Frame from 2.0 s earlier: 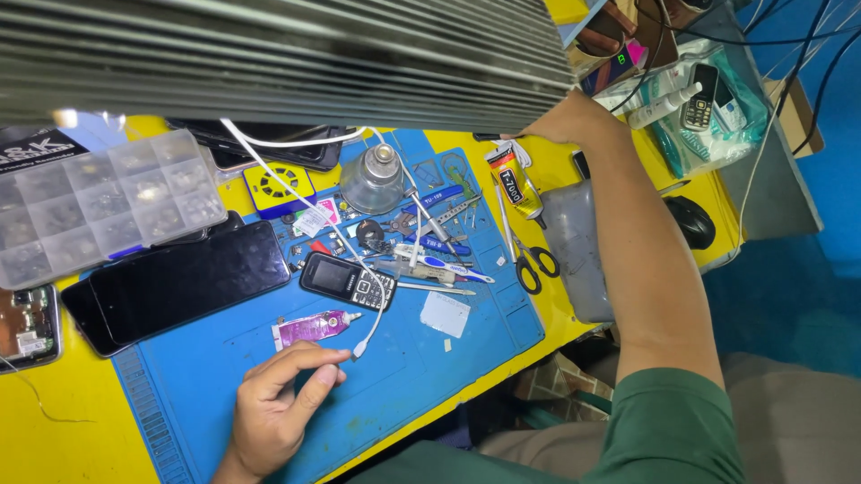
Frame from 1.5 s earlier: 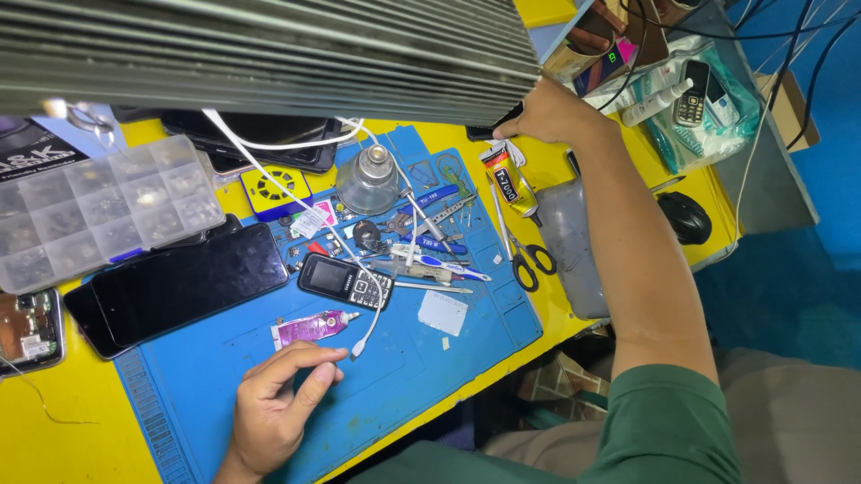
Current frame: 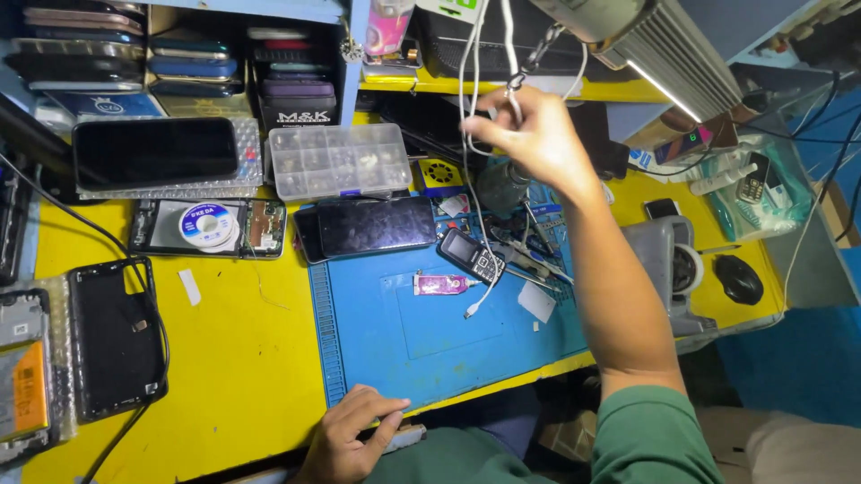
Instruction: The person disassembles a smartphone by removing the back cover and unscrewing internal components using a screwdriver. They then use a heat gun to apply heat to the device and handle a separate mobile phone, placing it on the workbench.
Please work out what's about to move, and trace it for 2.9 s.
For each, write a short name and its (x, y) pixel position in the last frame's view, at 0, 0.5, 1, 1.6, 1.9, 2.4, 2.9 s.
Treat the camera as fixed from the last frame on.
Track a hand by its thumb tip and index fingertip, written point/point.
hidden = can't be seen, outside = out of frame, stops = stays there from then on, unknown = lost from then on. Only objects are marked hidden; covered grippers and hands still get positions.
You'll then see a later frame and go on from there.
white USB cable: (472, 188) (472, 188) (468, 162) (440, 181) (446, 174) (586, 164) (674, 142)
white charging cable: (484, 151) (542, 166) (568, 163) (620, 163) (590, 153) (631, 144) (787, 102)
left hand: (401, 418)/(409, 403) (405, 394)/(413, 382) (485, 145)/(463, 108) (448, 138)/(458, 124) (450, 78)/(467, 50) (507, 106)/(523, 90) (493, 96)/(496, 109)
right hand: (470, 126)/(484, 116) (568, 111)/(559, 104) outside/(729, 6) (662, 102)/(643, 90) (583, 43)/(564, 42) outside outside

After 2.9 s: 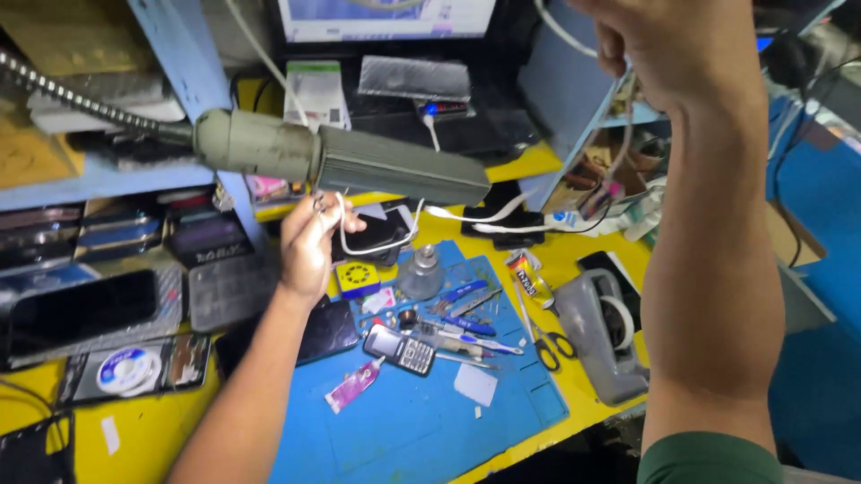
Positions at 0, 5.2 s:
left hand: (337, 207)/(342, 216) (352, 374)/(353, 361)
right hand: outside/(621, 36) (554, 292)/(554, 298)

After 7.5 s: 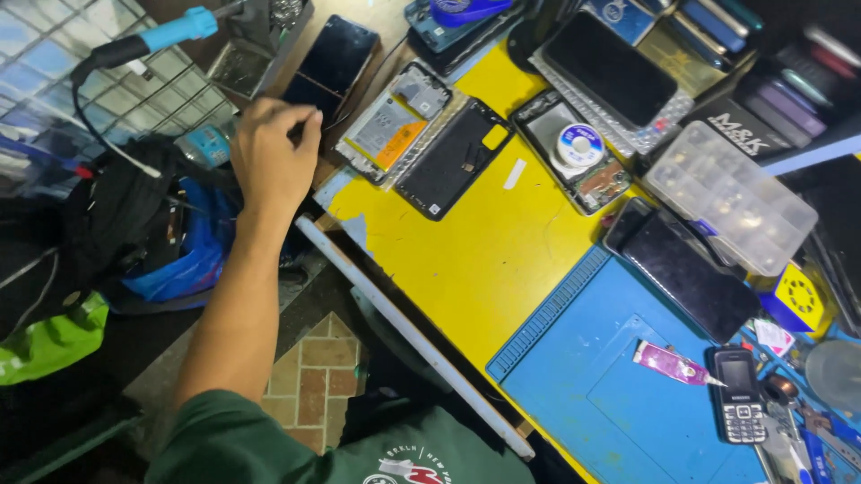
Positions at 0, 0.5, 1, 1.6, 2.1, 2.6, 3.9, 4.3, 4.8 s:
black smartphone with pink sticker: (689, 276) (689, 276) (689, 276) (689, 276) (689, 276) (689, 276) (650, 341) (544, 317) (559, 373)
pink glue tube: (673, 364) (673, 364) (673, 364) (673, 364) (673, 364) (673, 364) hidden (651, 351) (744, 404)
dark blue smartphone: (327, 70) (347, 60) hidden hidden hidden hidden hidden hidden hidden
left hand: (318, 116)/(313, 111) (355, 101)/(332, 46) unknown

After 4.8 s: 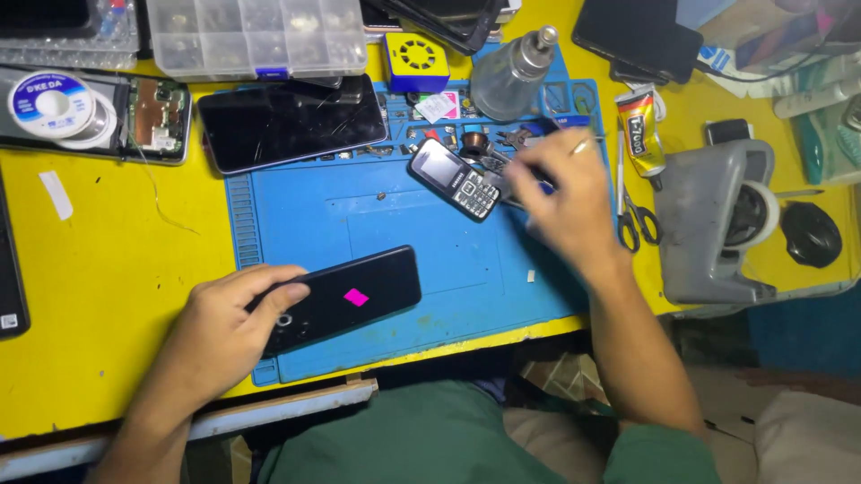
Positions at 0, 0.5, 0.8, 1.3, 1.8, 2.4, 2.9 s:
black smartphone with pink sticker: (339, 300) (356, 288) (355, 296) (363, 289) (350, 262) (329, 270) (323, 262)
pink glue tube: (469, 177) (560, 147) stops
black keypad phone: (455, 180) (446, 153) (433, 147) (452, 172) stops
left hand: (300, 294)/(306, 279) (336, 279)/(330, 258) (342, 299)/(333, 263) (401, 325)/(406, 239) (403, 275)/(385, 181) (388, 289)/(345, 179) (389, 276)/(346, 172)
right hand: (504, 169)/(512, 163) (398, 200)/(395, 194) (411, 166)/(425, 164) (434, 177)/(438, 172) (618, 126)/(611, 133) (529, 223)/(534, 213) (536, 231)/(542, 225)

